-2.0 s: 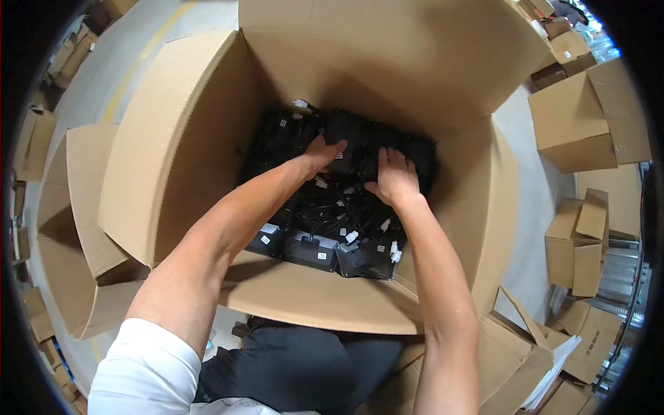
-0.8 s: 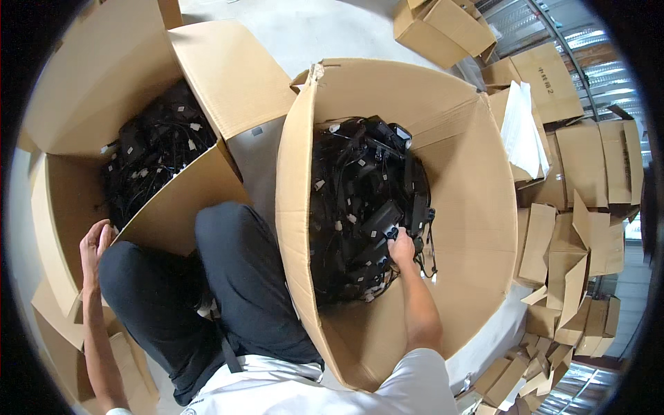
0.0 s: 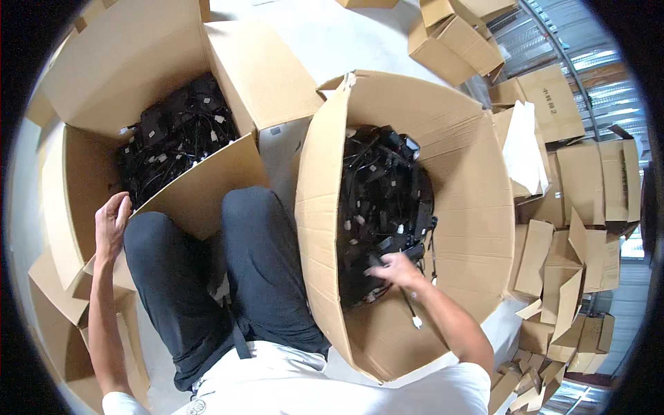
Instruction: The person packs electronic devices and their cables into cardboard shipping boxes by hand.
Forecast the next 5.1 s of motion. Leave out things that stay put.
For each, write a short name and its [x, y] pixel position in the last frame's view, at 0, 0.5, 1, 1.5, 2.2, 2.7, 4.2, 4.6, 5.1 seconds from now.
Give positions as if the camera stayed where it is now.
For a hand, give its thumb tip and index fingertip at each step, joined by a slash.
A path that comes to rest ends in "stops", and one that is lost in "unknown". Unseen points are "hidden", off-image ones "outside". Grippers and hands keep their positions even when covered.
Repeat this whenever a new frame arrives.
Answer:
black display unit with cables: [408, 255] [429, 203] [358, 58] [290, 120] [268, 139] [311, 116] [119, 115] [132, 145] [141, 152]
black display unit with cables: hidden [445, 136] [250, 137] [234, 135] [218, 137] [269, 78] hidden hidden hidden
left hand: [126, 200]/[128, 196] [323, 264]/[362, 227] [228, 142]/[247, 138] [213, 140]/[251, 133] [223, 162]/[251, 133] [207, 134]/[210, 105] [105, 127]/[112, 128] [124, 145]/[129, 147] [131, 150]/[131, 153]
right hand: [370, 272]/[379, 273] [459, 210]/[449, 205] [423, 144]/[411, 122] [299, 166]/[329, 84] [262, 194]/[282, 122] [325, 135]/[342, 100] [150, 116]/[155, 112] [151, 103]/[151, 100] [165, 140]/[155, 133]

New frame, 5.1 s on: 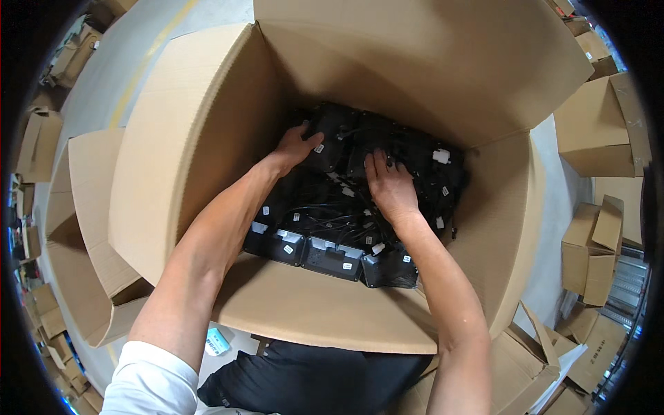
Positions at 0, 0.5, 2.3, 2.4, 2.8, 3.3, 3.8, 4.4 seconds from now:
black display unit with cables: [329, 138] [340, 132] [335, 120] stops
pair of black display units with cables: hidden hidden [501, 323] [500, 321] [508, 359] outside outside outside
left hand: [325, 135]/[319, 129] [346, 138]/[319, 123] [286, 281]/[284, 271] [287, 282]/[285, 271] [299, 286]/[299, 274] outside outside outside
right hand: [377, 178]/[372, 155] [386, 182]/[383, 160] [488, 330]/[495, 324] [487, 329]/[493, 324] [497, 360]/[507, 360] outside outside outside

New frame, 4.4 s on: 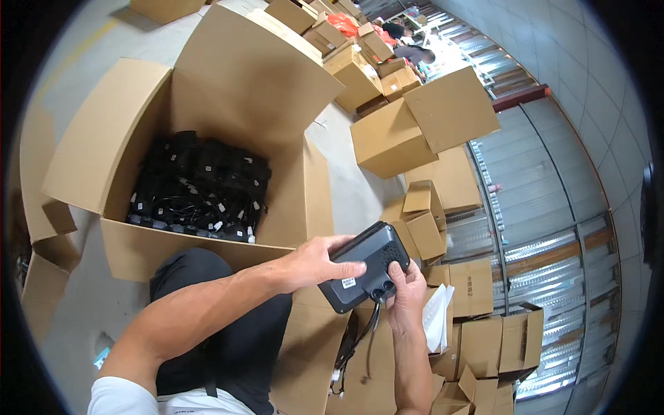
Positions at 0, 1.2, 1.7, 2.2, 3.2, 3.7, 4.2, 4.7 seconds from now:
pair of black display units with cables: [363, 267] [367, 247] [369, 264] [367, 248] [159, 138] [158, 144] stops
left hand: [363, 262]/[363, 248] [357, 262]/[359, 238] [359, 262]/[344, 221] [358, 254]/[343, 232] [163, 145]/[150, 143] [151, 144]/[148, 151] [153, 152]/[149, 160] [140, 137]/[137, 140]
right hand: [392, 263]/[393, 255] [386, 282]/[410, 260] [403, 258]/[385, 253] [419, 226]/[403, 218] [178, 171]/[179, 160] [182, 171]/[184, 156] [198, 150]/[197, 145] [272, 179]/[275, 171]

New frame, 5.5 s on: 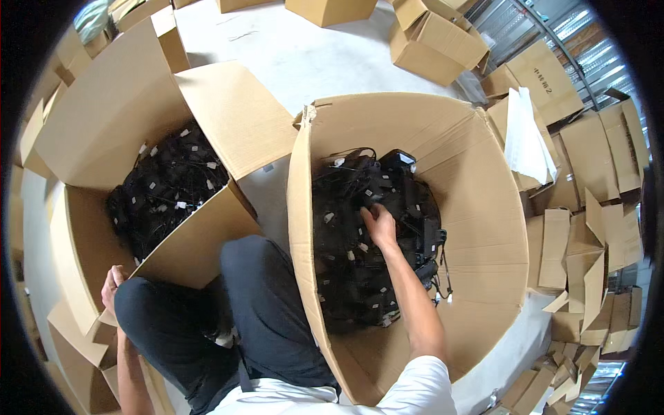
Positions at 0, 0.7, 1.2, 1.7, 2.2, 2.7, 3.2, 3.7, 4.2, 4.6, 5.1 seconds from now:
black display unit with cables: hidden hidden [384, 208] [132, 198] [150, 208] [162, 212] [152, 225] [199, 216] [220, 228] [249, 223] [103, 192]
black display unit with cables: [370, 200] [369, 177] [525, 214] [342, 316] [238, 120] [238, 183] [223, 183] [265, 140] [264, 156] hidden hidden
left hand: [114, 266]/[120, 271] [118, 266]/[124, 267] [229, 223]/[230, 190] [171, 173]/[204, 147] [158, 186]/[197, 166] [160, 186]/[201, 169] [176, 201]/[209, 163] [183, 179]/[223, 164] [218, 193]/[260, 184] [237, 225]/[260, 180] [99, 297]/[112, 169]
right hand: [361, 208]/[375, 205] [374, 189]/[374, 180] [537, 266]/[497, 153] [371, 341]/[360, 219] [263, 204]/[281, 151] [311, 208]/[315, 170] [268, 282]/[235, 264] [295, 195]/[328, 146] [310, 218]/[358, 126] [382, 152]/[393, 123] [166, 217]/[217, 75]

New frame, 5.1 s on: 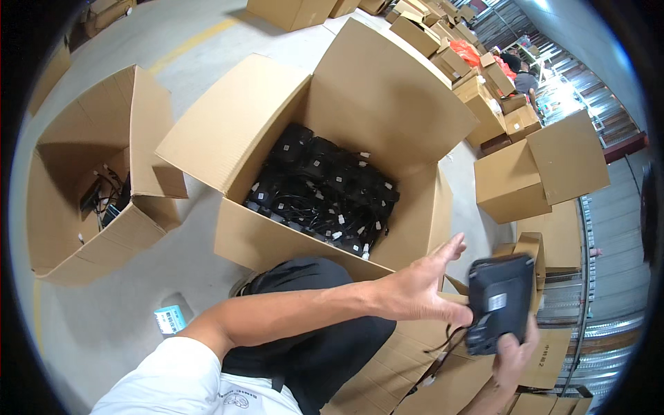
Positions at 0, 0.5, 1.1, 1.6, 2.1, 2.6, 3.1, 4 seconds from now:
black display unit with cables: [499, 303] [396, 154] [270, 212] [279, 180] stops
left hand: [465, 326]/[462, 248] [331, 143]/[330, 140] [319, 118]/[325, 112] [314, 116]/[316, 108] [278, 105]/[276, 94] [294, 184]/[283, 186] [288, 182]/[278, 180] [297, 192]/[287, 191]
right hand: [503, 338]/[517, 304] [424, 174]/[412, 176] [270, 190]/[273, 198] [270, 187]/[282, 202] [453, 261]/[451, 252] [408, 358]/[413, 368] [408, 349]/[413, 365] [409, 353]/[417, 362]

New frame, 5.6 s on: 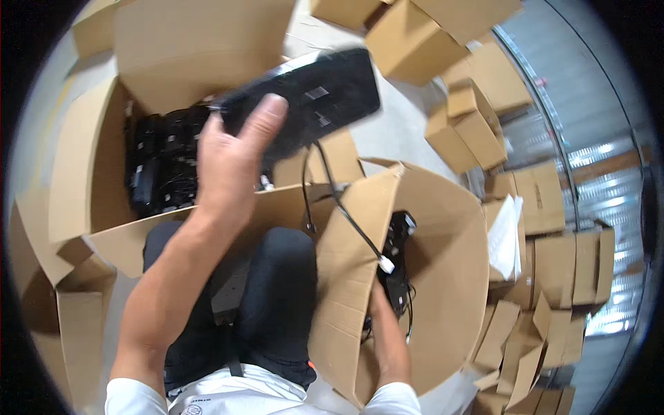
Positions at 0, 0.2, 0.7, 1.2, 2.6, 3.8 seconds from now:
black display unit with cables: [301, 104] [304, 132] [342, 158] [312, 130] [357, 185] [208, 82]
black display unit with cables: hidden [384, 288] [445, 192] [324, 153] [354, 203] [217, 75]
left hand: [276, 102]/[272, 102] [288, 119]/[290, 121] [325, 164]/[327, 148] [297, 166]/[315, 145] [334, 191]/[315, 140] [158, 107]/[162, 98]
right hand: [357, 254]/[357, 247] [346, 272]/[346, 262] [439, 212]/[461, 202] [411, 220]/[418, 191] [411, 177]/[392, 170] [242, 76]/[241, 81]

